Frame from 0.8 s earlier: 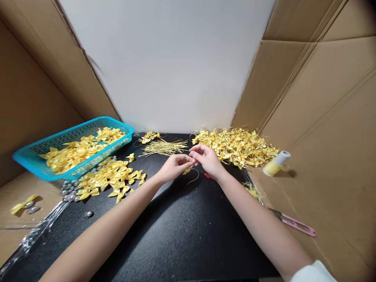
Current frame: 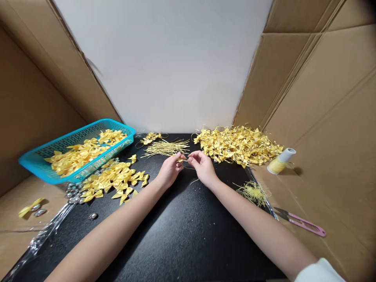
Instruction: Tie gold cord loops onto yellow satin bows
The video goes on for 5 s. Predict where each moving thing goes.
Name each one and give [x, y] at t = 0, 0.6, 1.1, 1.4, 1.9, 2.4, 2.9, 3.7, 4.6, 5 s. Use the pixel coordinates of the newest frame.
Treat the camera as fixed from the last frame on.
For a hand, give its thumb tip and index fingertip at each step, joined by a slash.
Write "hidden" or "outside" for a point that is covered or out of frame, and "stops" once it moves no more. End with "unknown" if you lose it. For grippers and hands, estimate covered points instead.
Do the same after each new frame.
yellow satin bow with gold cord loop and bell: [182, 161] [184, 167] [183, 164] [186, 166] [183, 168] [186, 174] [184, 186] [185, 191] [192, 192] [193, 193]
left hand: [183, 154]/[182, 159] [194, 173]/[189, 172] [184, 156]/[186, 159] [192, 164]/[192, 162] [193, 167]/[193, 169] [193, 173]/[192, 178] [193, 188]/[194, 193] [192, 190]/[195, 196] [191, 190]/[191, 192] [193, 189]/[188, 186]
right hand: [188, 158]/[189, 159] [191, 153]/[194, 153] [190, 155]/[191, 156] [189, 159]/[187, 163] [192, 165]/[193, 165] [194, 172]/[195, 174] [192, 186]/[195, 188] [194, 188]/[194, 192] [195, 187]/[196, 192] [197, 185]/[197, 191]

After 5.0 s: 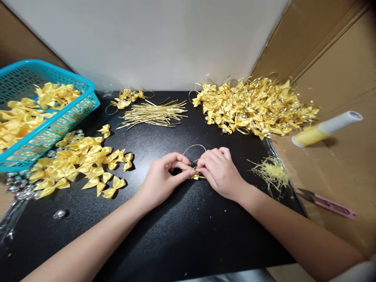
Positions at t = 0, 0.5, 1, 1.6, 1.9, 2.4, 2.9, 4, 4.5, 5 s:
yellow satin bow with gold cord loop and bell: [196, 175] [195, 168] [198, 166] [202, 170] [202, 173] [200, 167] [199, 167] [201, 169] [204, 171] [205, 176]
left hand: [195, 171]/[188, 166] [193, 166]/[196, 170] [195, 164]/[197, 164] [199, 166]/[196, 171] [198, 167]/[197, 173] [195, 164]/[198, 165] [196, 160]/[195, 166] [196, 165]/[196, 165] [200, 167]/[201, 167] [204, 170]/[202, 172]
right hand: [200, 165]/[200, 172] [200, 164]/[200, 169] [201, 161]/[201, 167] [202, 160]/[204, 165] [203, 161]/[204, 166] [205, 160]/[206, 164] [203, 160]/[204, 164] [203, 161]/[204, 166] [203, 162]/[204, 167] [202, 166]/[204, 170]

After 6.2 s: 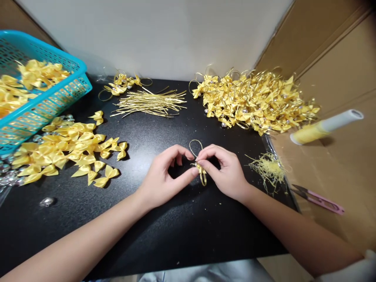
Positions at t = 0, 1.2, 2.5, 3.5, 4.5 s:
yellow satin bow with gold cord loop and bell: [200, 170] [192, 182] [195, 184] [199, 186] [181, 189]
pink-handled thread snips: [319, 201] [313, 197] [237, 167] [224, 157] [207, 169]
left hand: [198, 169]/[192, 161] [201, 170]/[195, 171] [202, 170]/[203, 170] [209, 177]/[205, 184] [195, 155]/[194, 163]
right hand: [198, 161]/[199, 165] [300, 195]/[304, 184] [211, 179]/[216, 172] [209, 172]/[214, 175] [206, 172]/[211, 183]

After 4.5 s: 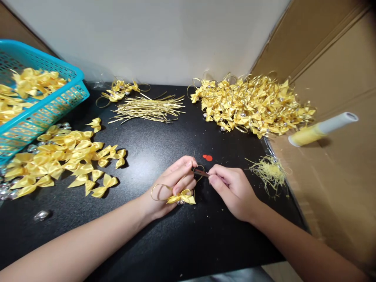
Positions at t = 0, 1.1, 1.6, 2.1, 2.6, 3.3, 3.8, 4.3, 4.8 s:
yellow satin bow with gold cord loop and bell: [183, 197] [176, 200] [175, 199] [176, 200] [176, 201] [177, 201] [177, 197] [188, 208] [189, 196]
pink-handled thread snips: [209, 175] [206, 178] [206, 177] [207, 178] [208, 178] [206, 179] [287, 152] [311, 174] [316, 176]
left hand: [196, 161]/[195, 170] [193, 166]/[192, 170] [194, 165]/[193, 172] [193, 165]/[193, 171] [192, 164]/[192, 171] [190, 163]/[190, 171] [193, 163]/[191, 171] [210, 177]/[205, 185] [202, 165]/[204, 164]
right hand: [207, 178]/[213, 189] [204, 179]/[209, 191] [204, 177]/[212, 190] [203, 178]/[210, 189] [202, 178]/[210, 188] [201, 179]/[207, 191] [280, 155]/[281, 151] [286, 167]/[287, 160] [218, 159]/[215, 155]

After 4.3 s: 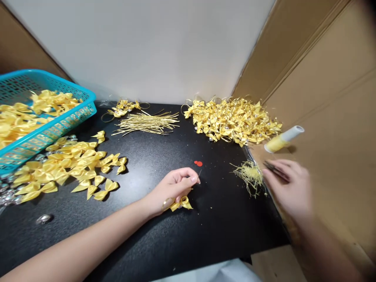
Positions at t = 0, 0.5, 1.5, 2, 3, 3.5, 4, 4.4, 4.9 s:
yellow satin bow with gold cord loop and bell: [182, 204] [182, 194] [185, 183] [182, 182] [191, 182] [190, 191] [190, 180] [189, 180] [189, 185]
left hand: [199, 176]/[196, 185] [193, 167]/[195, 167] [194, 186]/[193, 183] [183, 176]/[184, 182] [188, 183]/[192, 178] [195, 193]/[193, 195] [192, 185]/[195, 181] [192, 183]/[193, 185] [193, 187]/[193, 188]
right hand: [261, 168]/[263, 163] [207, 164]/[205, 161] [196, 173]/[197, 179] [196, 174]/[196, 179] [196, 174]/[197, 180] [195, 177]/[197, 185] [196, 178]/[197, 184] [194, 180]/[196, 187] [194, 183]/[191, 185]

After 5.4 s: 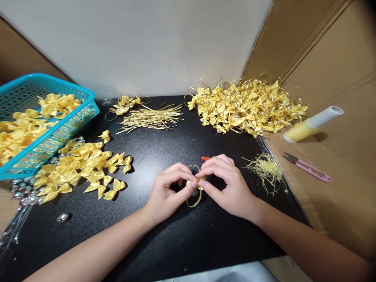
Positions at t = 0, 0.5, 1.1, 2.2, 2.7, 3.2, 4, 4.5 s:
right hand: [199, 180]/[198, 181] [197, 181]/[202, 182] [196, 181]/[200, 183] [198, 182]/[203, 186] [196, 184]/[200, 187] [196, 179]/[201, 181] stops

